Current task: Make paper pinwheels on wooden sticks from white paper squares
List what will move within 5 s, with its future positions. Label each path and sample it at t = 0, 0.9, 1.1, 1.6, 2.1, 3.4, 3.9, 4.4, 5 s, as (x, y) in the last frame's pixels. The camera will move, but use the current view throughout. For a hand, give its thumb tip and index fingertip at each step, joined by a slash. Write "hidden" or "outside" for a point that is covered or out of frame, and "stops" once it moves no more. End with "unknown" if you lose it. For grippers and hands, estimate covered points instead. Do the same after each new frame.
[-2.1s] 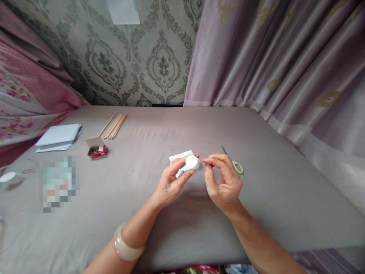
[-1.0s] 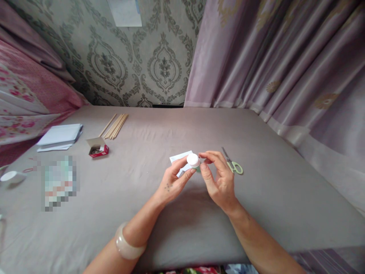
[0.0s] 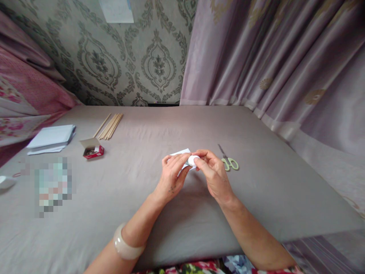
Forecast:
green and white glue stick: (193, 162) (187, 158) (183, 154) (168, 149) (183, 148) (182, 155) (184, 154) (204, 144) (202, 145)
left hand: (189, 167)/(194, 157) (188, 164)/(188, 153) (183, 159)/(184, 150) (166, 149)/(165, 148) (177, 154)/(175, 152) (176, 165)/(180, 165) (176, 166)/(180, 164) (172, 169)/(179, 166) (179, 163)/(181, 164)
right hand: (194, 158)/(194, 156) (193, 159)/(189, 154) (194, 158)/(188, 153) (198, 151)/(198, 152) (191, 152)/(193, 149) (180, 156)/(179, 151) (183, 154)/(183, 149) (212, 142)/(213, 144) (209, 145)/(211, 146)

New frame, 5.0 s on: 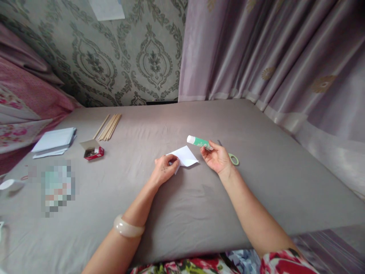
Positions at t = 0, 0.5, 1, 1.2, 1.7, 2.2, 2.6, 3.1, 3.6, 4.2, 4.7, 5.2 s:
green and white glue stick: (200, 142) (201, 142) (201, 142) (202, 142) (206, 137) (202, 138) (202, 137) (202, 137) (200, 139) (201, 138) (206, 140) (206, 144)
right hand: (207, 142)/(209, 142) (207, 140)/(209, 141) (208, 141)/(210, 142) (209, 140)/(211, 142) (211, 140)/(206, 138) (203, 142)/(202, 140) (203, 142)/(202, 140) (203, 142)/(202, 140) (202, 143)/(200, 141) (201, 144)/(199, 140) (200, 148)/(204, 139) (199, 149)/(203, 143)

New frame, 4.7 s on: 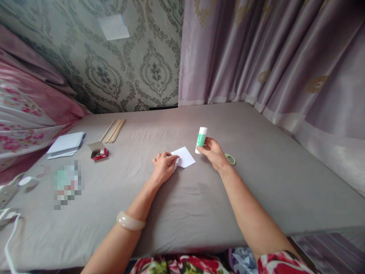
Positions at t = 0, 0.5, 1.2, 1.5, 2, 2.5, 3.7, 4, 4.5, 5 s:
white paper square with diagonal cuts: (182, 158) (181, 159) (179, 157) (178, 154) (178, 151) (173, 158) (169, 161) (174, 159) (174, 159) (176, 161)
left hand: (175, 160)/(180, 158) (170, 165)/(175, 161) (173, 158)/(171, 156) (174, 155)/(172, 156) (173, 154)/(174, 150) (173, 156)/(175, 153) (170, 160)/(169, 162) (175, 158)/(169, 163) (174, 156)/(167, 159) (168, 159)/(168, 164)
right hand: (196, 147)/(201, 140) (197, 150)/(200, 144) (188, 167)/(186, 161) (183, 161)/(181, 163) (184, 161)/(176, 160) (180, 165)/(175, 165) unknown

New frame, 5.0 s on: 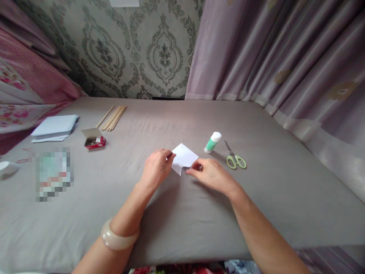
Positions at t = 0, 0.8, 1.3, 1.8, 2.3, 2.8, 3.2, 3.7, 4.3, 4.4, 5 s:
green and white glue stick: (213, 142) (197, 151) (184, 153) (182, 154) (181, 153) (181, 151) (182, 150) stops
left hand: (175, 155)/(173, 160) (178, 175)/(180, 174) (179, 173)/(180, 169) (179, 173)/(181, 169) (179, 172)/(181, 169) (179, 172)/(181, 170) (180, 173)/(182, 169) (180, 173)/(182, 169) (179, 173)/(182, 170) (179, 173)/(182, 169) (186, 174)/(182, 171)
right hand: (190, 169)/(193, 170) (198, 156)/(195, 147) (186, 155)/(182, 152) (182, 156)/(181, 153) (184, 155)/(179, 153) (182, 154)/(177, 149) (179, 151)/(182, 146) (179, 153)/(179, 147) (180, 153)/(180, 148) (180, 152)/(181, 146) (184, 152)/(181, 146)

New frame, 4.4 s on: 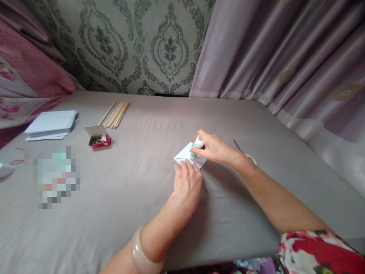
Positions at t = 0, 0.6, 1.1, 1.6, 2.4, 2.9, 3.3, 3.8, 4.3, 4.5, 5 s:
green and white glue stick: (196, 148) (199, 149) (225, 138) (227, 140) stops
left hand: (193, 172)/(194, 169) (200, 174)/(194, 170) (200, 174)/(195, 173) (195, 170)/(193, 173) (195, 166)/(192, 171) (196, 164)/(191, 166) (196, 163)/(191, 165) (194, 162)/(190, 164) (193, 164)/(191, 166) (194, 164)/(192, 167) (196, 167)/(193, 170)
right hand: (194, 151)/(194, 145) (197, 152)/(194, 145) (227, 135)/(223, 136) (219, 146)/(220, 140) (224, 157)/(225, 160) (199, 164)/(197, 165) (198, 160)/(195, 159) (199, 160)/(197, 161) stops

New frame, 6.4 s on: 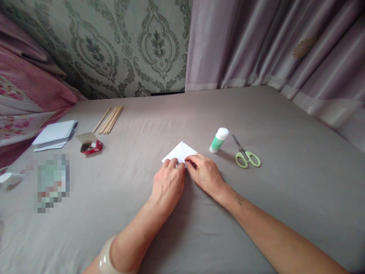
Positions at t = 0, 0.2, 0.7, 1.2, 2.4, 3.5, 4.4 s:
left hand: (183, 170)/(183, 169) (183, 170)/(183, 169) (182, 171)/(183, 170) (182, 171)/(183, 172) (183, 173)/(177, 170) (163, 157)/(170, 152) (181, 177)/(184, 176)
right hand: (187, 163)/(184, 163) (187, 163)/(183, 162) (187, 163)/(182, 162) (189, 164)/(183, 164) (202, 160)/(195, 156) (194, 173)/(189, 163) (186, 173)/(185, 172)

